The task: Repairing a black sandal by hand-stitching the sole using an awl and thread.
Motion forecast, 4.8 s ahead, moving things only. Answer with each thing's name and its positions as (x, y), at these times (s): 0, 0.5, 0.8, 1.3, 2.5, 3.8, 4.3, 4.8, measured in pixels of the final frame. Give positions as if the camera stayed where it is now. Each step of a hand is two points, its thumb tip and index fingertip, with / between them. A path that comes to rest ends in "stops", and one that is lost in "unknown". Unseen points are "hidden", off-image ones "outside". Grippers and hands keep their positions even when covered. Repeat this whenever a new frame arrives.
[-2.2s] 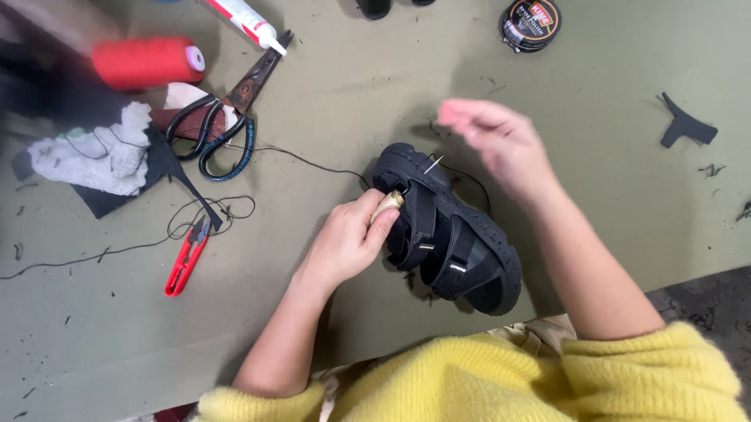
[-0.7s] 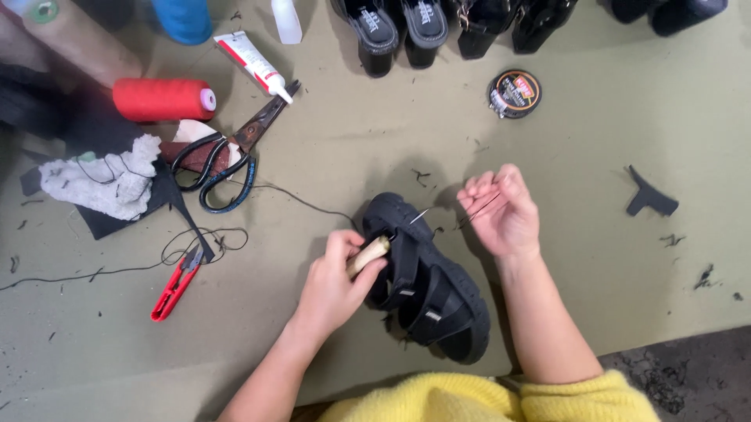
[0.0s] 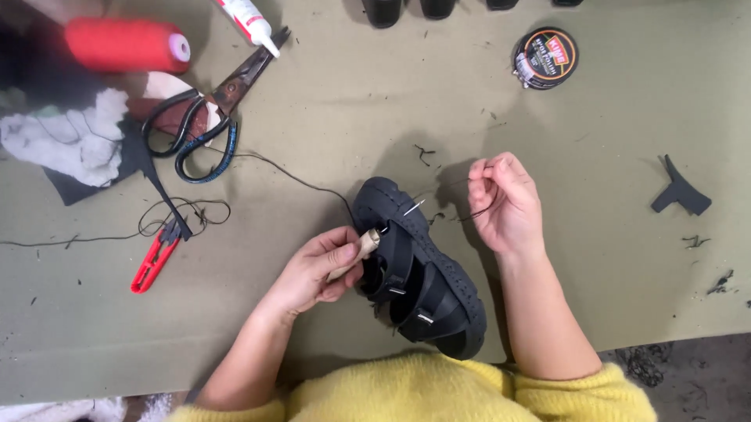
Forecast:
black sandal: (419, 270) (419, 265) (417, 265) (416, 263) (417, 208) (410, 210) stops
wooden-handled awl: (364, 245) (366, 242) (366, 241) (365, 240) (383, 221) (375, 218) (373, 220) (374, 227)
black thread: (472, 211) (422, 191) (427, 199) (422, 201) (292, 184) (293, 180) stops
left hand: (355, 243)/(359, 253) (354, 246)/(360, 249) (356, 250)/(361, 250) (354, 247)/(362, 250) (369, 215)/(395, 231) (368, 225)/(378, 248) (374, 233)/(361, 248) (362, 231)/(378, 260)
right hand: (500, 161)/(491, 174) (436, 197)/(431, 192) (429, 204)/(438, 190) (422, 212)/(429, 201) (436, 169)/(422, 165) (440, 204)/(412, 171) (442, 203)/(414, 166) (422, 192)/(412, 171)

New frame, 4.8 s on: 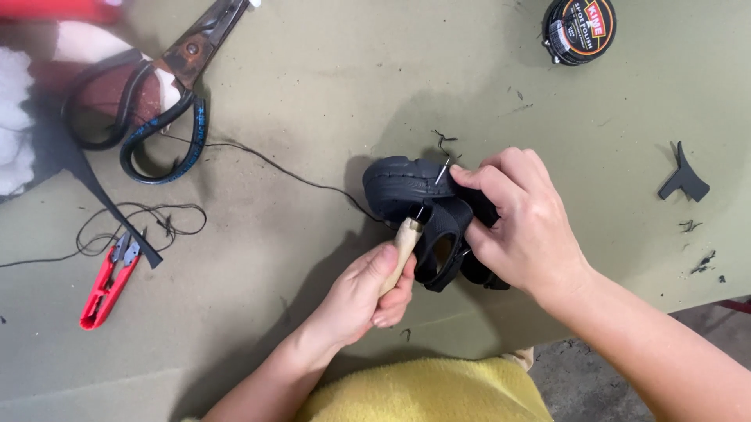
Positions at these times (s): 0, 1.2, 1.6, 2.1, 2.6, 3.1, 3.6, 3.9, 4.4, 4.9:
black sandal: (446, 220) (434, 227) (433, 231) (445, 232) (440, 245) (441, 258) (445, 253) (440, 259) stops
wooden-handled awl: (405, 240) (397, 258) (393, 262) (394, 248) (392, 255) (388, 263) (394, 266) (393, 278) (390, 274) (391, 287)
black thread: (305, 182) (295, 176) stops
left hand: (392, 247)/(409, 277) (393, 273)/(391, 296) (392, 281)/(389, 295) (401, 267)/(384, 267) (395, 268)/(400, 242) (392, 277)/(396, 257) (398, 282)/(402, 259) (401, 294)/(391, 258) (392, 286)/(403, 265) (386, 285)/(406, 269)
right hand: (466, 200)/(458, 176) (462, 216)/(448, 189) (468, 220)/(441, 191) (465, 226)/(450, 196) (455, 240)/(449, 210) (451, 248)/(447, 228) (458, 236)/(449, 222) (454, 240)/(443, 223) (453, 241)/(440, 222) (453, 234)/(440, 217)

